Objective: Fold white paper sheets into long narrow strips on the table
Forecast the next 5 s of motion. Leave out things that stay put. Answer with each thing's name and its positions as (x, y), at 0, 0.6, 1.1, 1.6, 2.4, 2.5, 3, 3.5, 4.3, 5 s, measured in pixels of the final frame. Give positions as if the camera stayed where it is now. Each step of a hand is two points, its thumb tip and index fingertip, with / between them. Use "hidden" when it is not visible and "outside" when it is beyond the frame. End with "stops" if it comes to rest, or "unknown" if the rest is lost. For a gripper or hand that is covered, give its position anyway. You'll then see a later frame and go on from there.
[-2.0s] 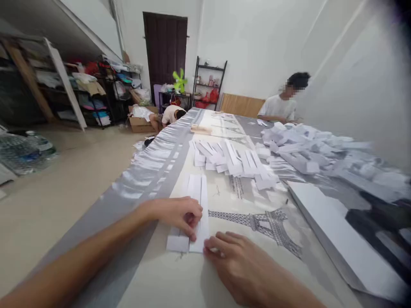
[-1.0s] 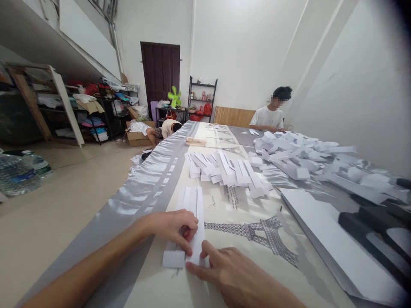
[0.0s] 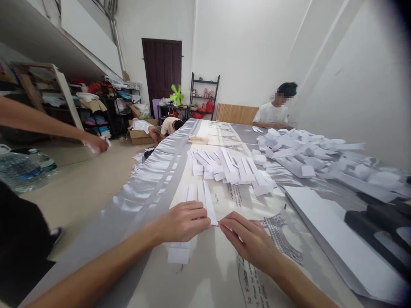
folded white paper strip: (207, 203) (205, 203) (207, 203) (205, 204) (211, 195) (212, 195) (212, 190) (214, 189) (257, 165) hidden
left hand: (209, 224)/(204, 229) (210, 229)/(207, 233) (204, 222)/(206, 224) (201, 212)/(209, 212) (185, 190)/(181, 194) (185, 189)/(183, 192) (181, 182)/(181, 186) (179, 182)/(180, 182) (185, 192)/(189, 188) (189, 198)/(193, 200)
right hand: (226, 226)/(222, 229) (224, 229)/(220, 230) (228, 224)/(218, 221) (229, 223)/(217, 224) (245, 204)/(244, 210) (245, 202)/(245, 210) (248, 199)/(249, 211) (251, 198)/(248, 197) (273, 171)/(271, 166) (272, 177)/(274, 173)

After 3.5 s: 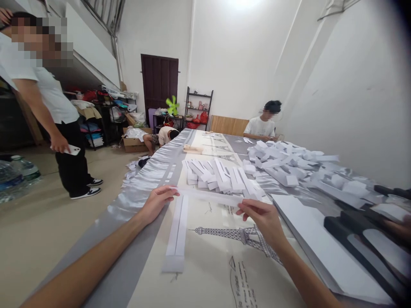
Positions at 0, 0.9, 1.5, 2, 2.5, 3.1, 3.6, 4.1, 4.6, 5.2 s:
folded white paper strip: (208, 197) (246, 175) hidden hidden hidden hidden hidden hidden hidden hidden
long white paper sheet: hidden hidden hidden (318, 234) (319, 231) (241, 231) (215, 241) (216, 234) (215, 239) (214, 238)
left hand: (176, 191)/(176, 190) (181, 200)/(184, 197) (185, 207)/(188, 208) (187, 206)/(190, 208) (188, 206)/(190, 210) (213, 233)/(214, 210) (201, 212)/(202, 205) (203, 211)/(206, 217) (203, 208)/(201, 229) (200, 205)/(195, 218)
right hand: (241, 205)/(239, 204) (260, 181)/(258, 176) (261, 186)/(263, 182) (287, 209)/(283, 209) (282, 203)/(284, 208) (225, 219)/(216, 219) (221, 222)/(213, 211) (221, 214)/(218, 209) (215, 224)/(208, 211) (218, 218)/(209, 211)

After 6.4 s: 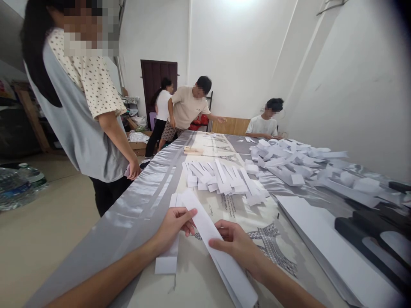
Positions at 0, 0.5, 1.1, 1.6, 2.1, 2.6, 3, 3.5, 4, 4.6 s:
long white paper sheet: (215, 244) (215, 247) (215, 251) (211, 250) (207, 261) (208, 269) (210, 271) stops
left hand: (198, 209)/(195, 225) (203, 215)/(197, 231) (201, 211)/(195, 225) (203, 216)/(192, 229) (194, 224)/(184, 231) (192, 228)/(183, 223) (193, 227)/(187, 220) stops
right hand: (209, 242)/(211, 237) (205, 235)/(208, 233) (207, 230)/(209, 229) (207, 240)/(206, 217) (205, 253)/(195, 233) stops

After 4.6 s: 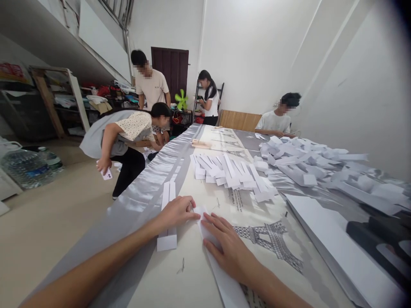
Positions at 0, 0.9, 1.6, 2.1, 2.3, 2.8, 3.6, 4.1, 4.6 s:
long white paper sheet: (215, 258) (217, 261) (215, 258) (223, 276) (224, 276) (223, 276) (213, 252) (215, 253) (220, 269)
left hand: (200, 216)/(194, 210) (204, 216)/(208, 217) (199, 221)/(208, 223) (206, 225)/(210, 224) (208, 227)/(213, 222) (207, 227)/(215, 226) (207, 229)/(212, 222) (208, 232)/(209, 226) (207, 226)/(211, 220)
right hand: (209, 241)/(201, 223) (209, 239)/(200, 222) (211, 241)/(202, 225) (216, 244)/(206, 234) (217, 245)/(206, 232) (217, 246)/(209, 235) (228, 264)/(215, 247) (238, 286)/(224, 268) outside/(232, 297)

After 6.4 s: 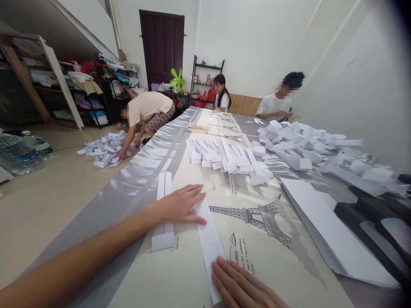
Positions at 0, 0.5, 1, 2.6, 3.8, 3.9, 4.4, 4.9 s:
left hand: (206, 226)/(206, 196) (206, 225)/(206, 196) (206, 225)/(206, 197) (205, 224)/(206, 197) (207, 223)/(208, 202) (206, 221)/(208, 202) (203, 213)/(206, 203) (201, 214)/(208, 204)

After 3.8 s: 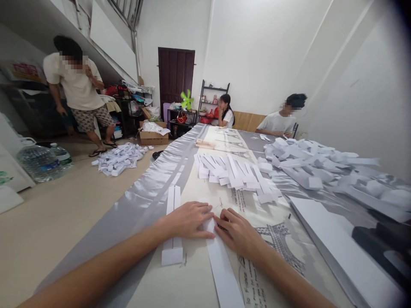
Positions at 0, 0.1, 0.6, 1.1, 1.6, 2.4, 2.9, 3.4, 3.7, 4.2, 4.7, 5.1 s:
long white paper sheet: (218, 258) (218, 258) (218, 257) (218, 259) (218, 257) (237, 251) (237, 238) (222, 215) (224, 210) (226, 209) (232, 197) (239, 192)
left hand: (215, 239)/(216, 218) (214, 237)/(216, 218) (212, 228)/(214, 219) (210, 229)/(216, 220) (211, 230)/(216, 216) (215, 222)/(208, 226) (209, 216)/(207, 221) (193, 199)/(188, 206) (190, 197)/(186, 204) (192, 202)/(191, 205) (195, 199)/(189, 208) (204, 199)/(199, 213)
right hand: (218, 226)/(214, 225) (218, 227)/(216, 229) (223, 242)/(227, 254) (224, 238)/(225, 247) (224, 240)/(224, 243) (231, 230)/(230, 237) (235, 224)/(235, 232) (254, 216)/(256, 223) (261, 207)/(261, 214) (267, 200)/(267, 208) (272, 197)/(271, 200) (268, 197)/(263, 196)

